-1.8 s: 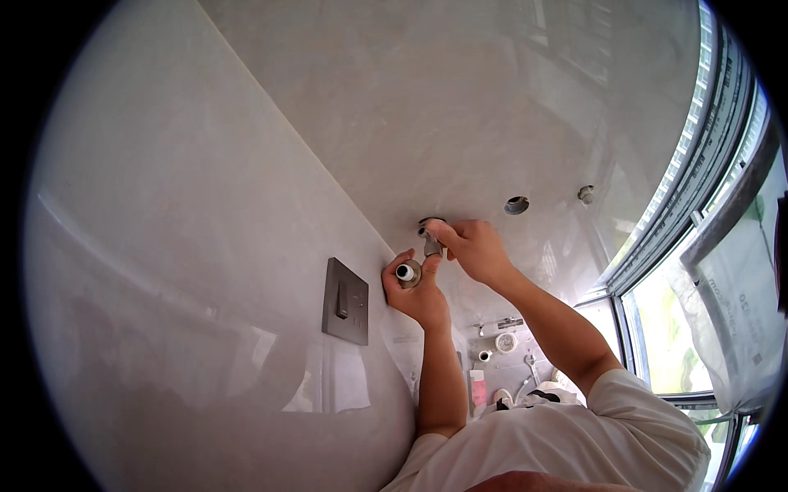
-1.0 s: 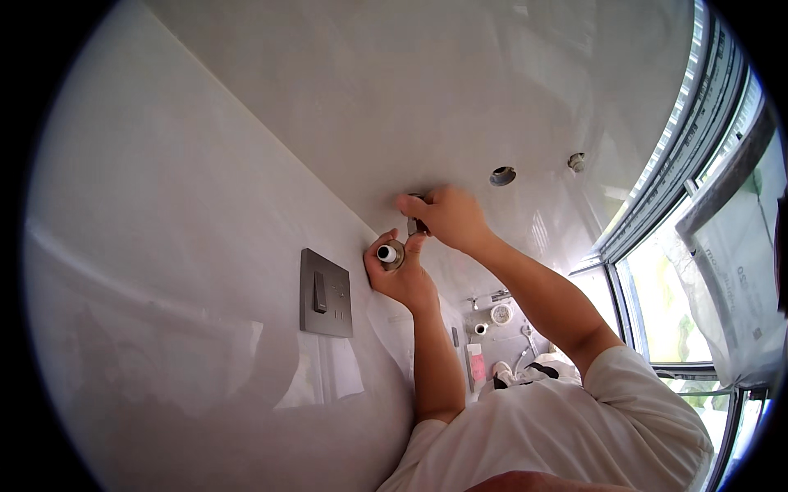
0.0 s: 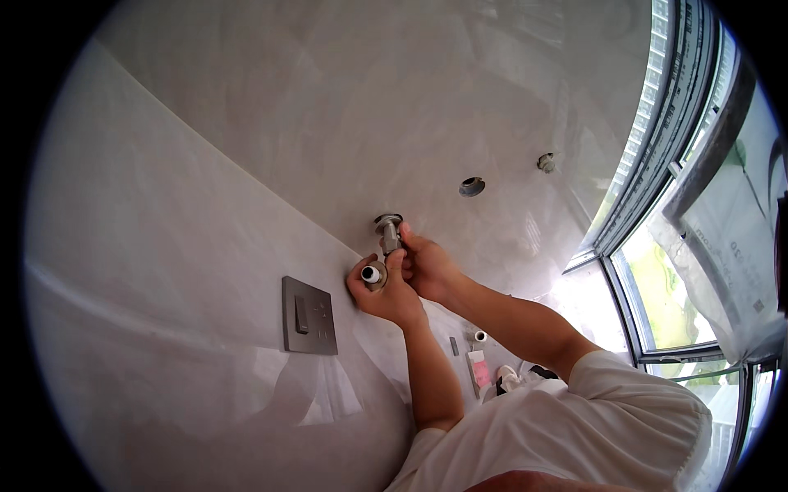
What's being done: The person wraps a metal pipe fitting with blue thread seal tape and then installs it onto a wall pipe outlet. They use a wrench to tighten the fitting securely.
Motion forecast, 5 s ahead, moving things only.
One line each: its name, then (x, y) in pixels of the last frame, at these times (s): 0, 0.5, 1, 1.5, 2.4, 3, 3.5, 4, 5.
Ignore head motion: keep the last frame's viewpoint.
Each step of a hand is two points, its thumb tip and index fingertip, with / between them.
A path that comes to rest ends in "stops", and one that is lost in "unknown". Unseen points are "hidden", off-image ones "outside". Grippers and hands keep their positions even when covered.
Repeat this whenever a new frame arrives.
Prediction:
metal angle valve: (389, 234) (386, 235) (374, 242) (370, 247) (365, 243) (369, 238) (368, 234) (376, 229) (350, 244)
metal angle valve: (372, 274) (456, 308) (558, 304) (583, 303) (581, 302) (577, 298) (586, 314) (588, 302) (592, 274)
left hand: (393, 253)/(371, 259) (455, 316)/(441, 296) (362, 236)/(402, 241) (368, 228)/(376, 242) (383, 237)/(371, 249) (363, 229)/(396, 227) (357, 225)/(389, 232) (365, 220)/(390, 230) (381, 243)/(379, 258)
right hand: (408, 219)/(390, 241) (451, 280)/(432, 300) (552, 285)/(546, 293) (581, 285)/(576, 293) (578, 286)/(574, 293) (572, 280)/(569, 288) (585, 295)/(581, 302) (588, 285)/(584, 290) (588, 261)/(583, 266)

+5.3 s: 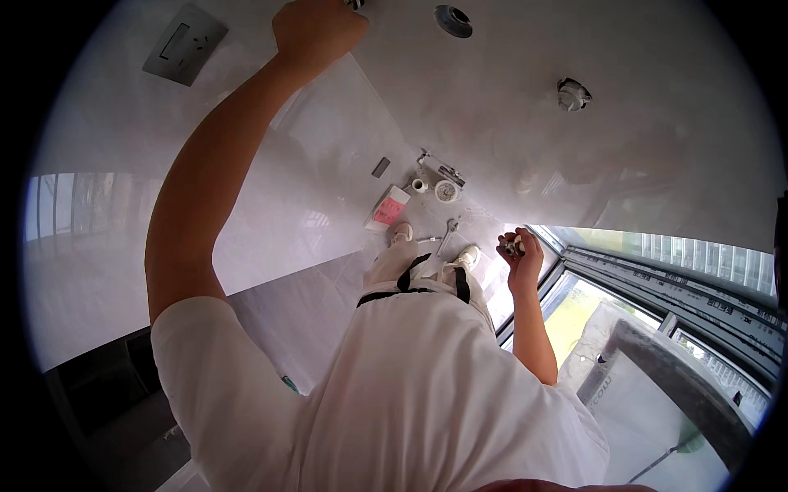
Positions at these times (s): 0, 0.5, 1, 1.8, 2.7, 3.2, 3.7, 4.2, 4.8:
metal angle valve: (355, 5) outside hidden hidden (417, 17) (415, 28) (403, 35) stops
metal angle valve: (513, 247) (451, 256) (459, 266) (476, 256) stops
silver adjustable wrench: (447, 235) (447, 235) (447, 235) (451, 256) outside outside outside outside outside
left hand: (361, 20)/(332, 19) (430, 251)/(433, 218) (418, 261)/(416, 260) (450, 276)/(452, 273) (388, 33)/outside (397, 23)/(359, 2) stops
right hand: (523, 234)/(516, 232) (461, 234)/(449, 232) (456, 266)/(460, 265) (461, 252)/(455, 255) outside (363, 1)/outside outside outside outside

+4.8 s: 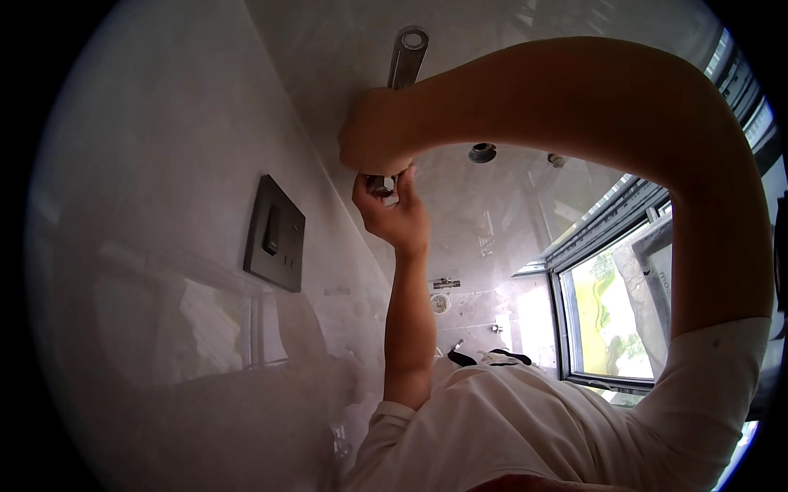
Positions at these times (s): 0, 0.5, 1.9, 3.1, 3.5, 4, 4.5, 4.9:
silver adjustable wrench: (401, 80) (419, 82) (459, 181) (390, 188) (464, 134) (364, 69) (361, 69) (428, 81)
left hand: (406, 170)/(367, 168) (406, 169)/(367, 166) (387, 191)/(365, 185) (394, 196)/(370, 165) (351, 174)/(350, 160) (354, 170)/(366, 165) (345, 164)/(378, 166) (356, 157)/(371, 166)
right hand: (390, 156)/(390, 152) (404, 166)/(395, 157) (411, 184)/(426, 180) (374, 200)/(371, 199) (430, 166)/(442, 149) (389, 153)/(364, 135) (381, 143)/(372, 141) (402, 144)/(406, 148)

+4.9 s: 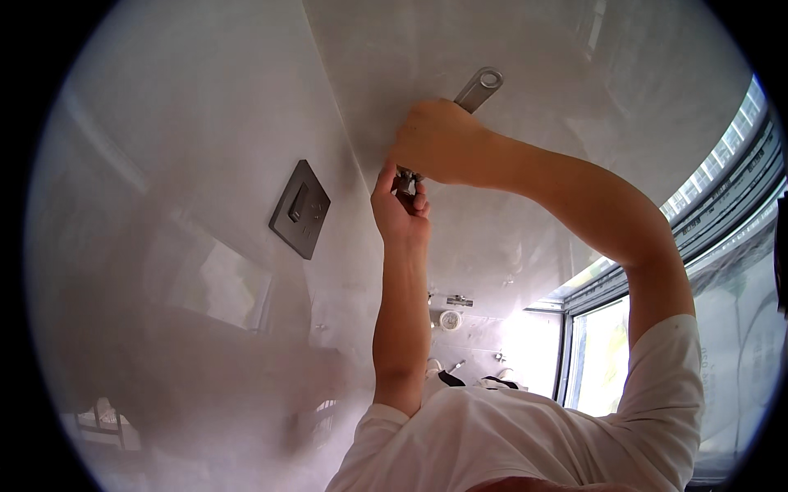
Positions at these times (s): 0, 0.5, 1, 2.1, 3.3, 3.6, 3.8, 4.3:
silver adjustable wrench: (465, 103) (495, 184) (456, 203) (459, 221) (432, 93) (462, 101) (491, 128) (485, 192)
left hand: (389, 161)/(401, 171) (413, 157)/(399, 172) (435, 172)/(405, 171) (404, 227)/(389, 219) (393, 165)/(415, 172) (396, 164)/(410, 176) (399, 167)/(401, 182) (422, 168)/(394, 177)
right hand: (430, 156)/(432, 160) (449, 185)/(465, 190) (439, 202)/(450, 209) (454, 227)/(459, 229) (425, 159)/(421, 158) (435, 165)/(434, 165) (436, 172)/(429, 178) (447, 192)/(449, 185)

